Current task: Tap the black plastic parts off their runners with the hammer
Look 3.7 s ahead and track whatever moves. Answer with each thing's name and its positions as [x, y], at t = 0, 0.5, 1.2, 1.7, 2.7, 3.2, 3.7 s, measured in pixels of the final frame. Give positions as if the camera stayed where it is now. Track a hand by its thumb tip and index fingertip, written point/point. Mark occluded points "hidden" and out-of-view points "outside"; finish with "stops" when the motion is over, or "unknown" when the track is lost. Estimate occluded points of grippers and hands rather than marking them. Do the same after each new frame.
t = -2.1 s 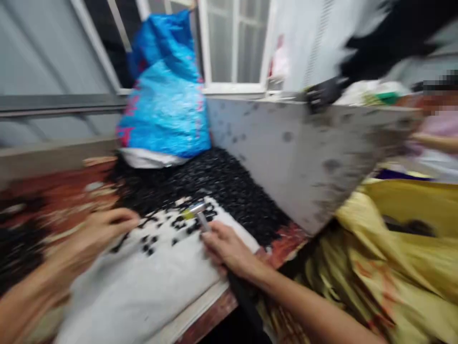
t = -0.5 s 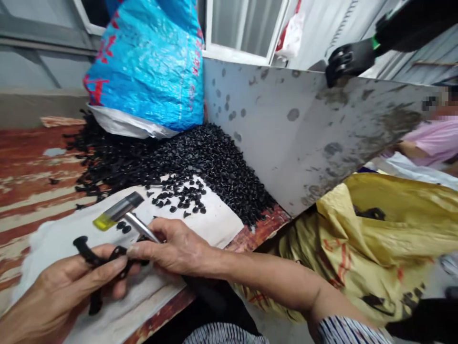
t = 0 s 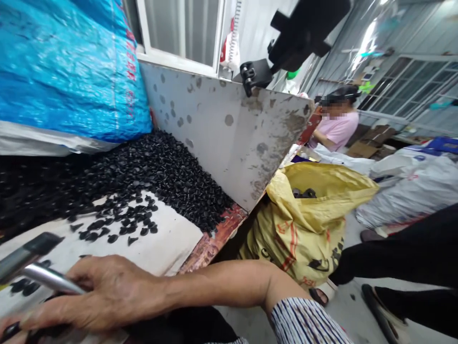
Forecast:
small hammer with yellow tip and black grip: [82, 291] [124, 263] [93, 273] [102, 270] stops
black plastic runner with parts: [18, 333] outside outside outside outside stops
right hand: [31, 313]/[65, 325] [98, 275]/[95, 288] [96, 281]/[53, 285] [96, 278]/[66, 281] [93, 279]/[67, 273] stops

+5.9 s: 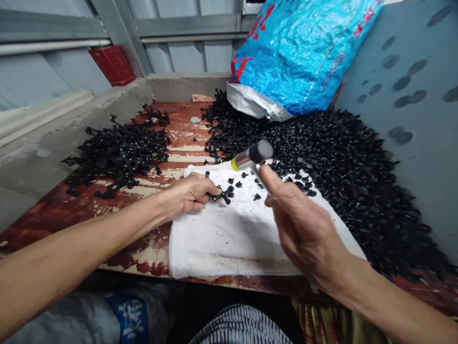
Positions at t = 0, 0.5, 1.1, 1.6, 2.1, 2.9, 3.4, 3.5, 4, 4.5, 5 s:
small hammer with yellow tip and black grip: [279, 201] [273, 200] [264, 205] [285, 207] [283, 209] stops
black plastic runner with parts: [218, 193] [218, 194] [217, 195] [215, 180] [215, 183] stops
left hand: [220, 193]/[213, 187] [219, 195]/[216, 190] [220, 195]/[215, 191] [221, 180]/[218, 178] [221, 182]/[220, 179] [223, 183]/[222, 181] stops
right hand: [275, 205]/[250, 172] [272, 204]/[246, 174] [270, 213]/[245, 184] [277, 205]/[267, 182] stops

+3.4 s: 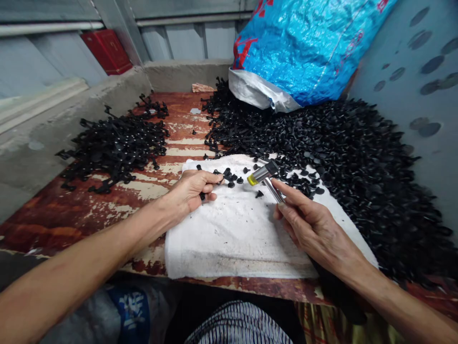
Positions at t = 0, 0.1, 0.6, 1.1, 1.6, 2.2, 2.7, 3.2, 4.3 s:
small hammer with yellow tip and black grip: [286, 209] [286, 209] [286, 209] [286, 210] [286, 210] [286, 210] [282, 205] [269, 197] [310, 215]
black plastic runner with parts: [215, 180] [215, 180] [215, 179] [215, 180] [215, 180] [215, 181] [217, 178] [214, 177] [233, 196]
left hand: [221, 180]/[220, 177] [222, 179]/[220, 177] [222, 178]/[221, 176] [221, 179]/[222, 177] [222, 179]/[222, 178] [222, 179]/[222, 178] [227, 178]/[214, 172] [225, 178]/[218, 173] [243, 184]/[236, 195]
right hand: [280, 206]/[268, 181] [280, 206]/[268, 181] [279, 207]/[268, 181] [280, 206]/[269, 180] [280, 207]/[269, 181] [280, 206]/[269, 181] [278, 202]/[258, 174] [273, 203]/[247, 169] [302, 215]/[290, 190]

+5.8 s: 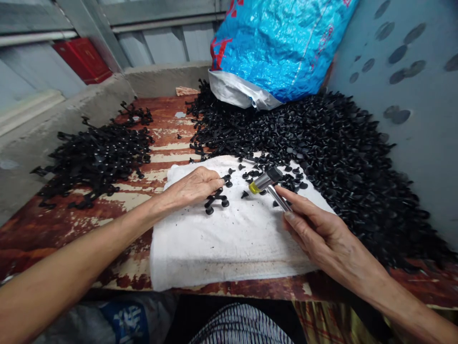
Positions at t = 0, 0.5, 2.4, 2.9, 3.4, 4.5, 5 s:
small hammer with yellow tip and black grip: [291, 213] [291, 213] hidden [279, 192] [267, 190] [262, 195] [287, 200]
black plastic runner with parts: [217, 197] [217, 197] hidden [214, 197] [215, 198] [215, 198] [237, 204]

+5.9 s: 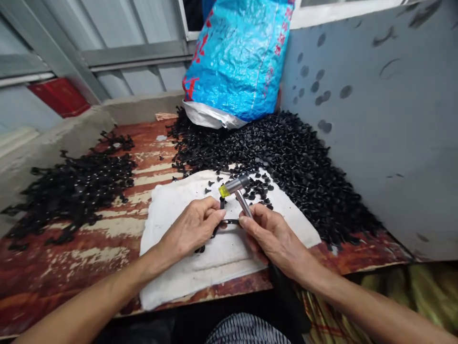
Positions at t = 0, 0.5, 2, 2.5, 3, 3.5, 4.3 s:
small hammer with yellow tip and black grip: [255, 227] [252, 213] [260, 209] [263, 210] stops
black plastic runner with parts: [218, 222] [207, 219] [210, 218] [218, 212] stops
left hand: [230, 210]/[221, 220] [212, 206]/[202, 219] [214, 213]/[206, 224] [220, 207]/[212, 216] stops
right hand: [242, 214]/[247, 224] [248, 215]/[241, 217] [258, 212]/[249, 209] [260, 212]/[252, 212] stops

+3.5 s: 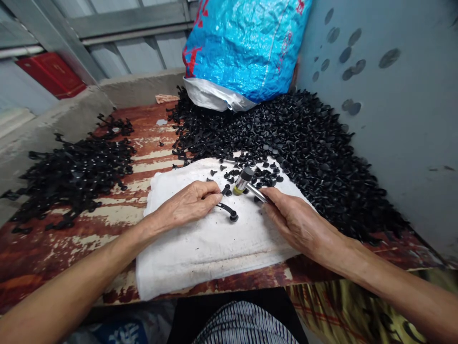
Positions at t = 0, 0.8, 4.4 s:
small hammer with yellow tip and black grip: [271, 204] [271, 205] [240, 212]
left hand: [224, 197]/[215, 207] [226, 198]/[216, 208] [182, 182]/[179, 174]
right hand: [267, 206]/[259, 206] [266, 205]/[259, 206] [226, 207]/[228, 193]

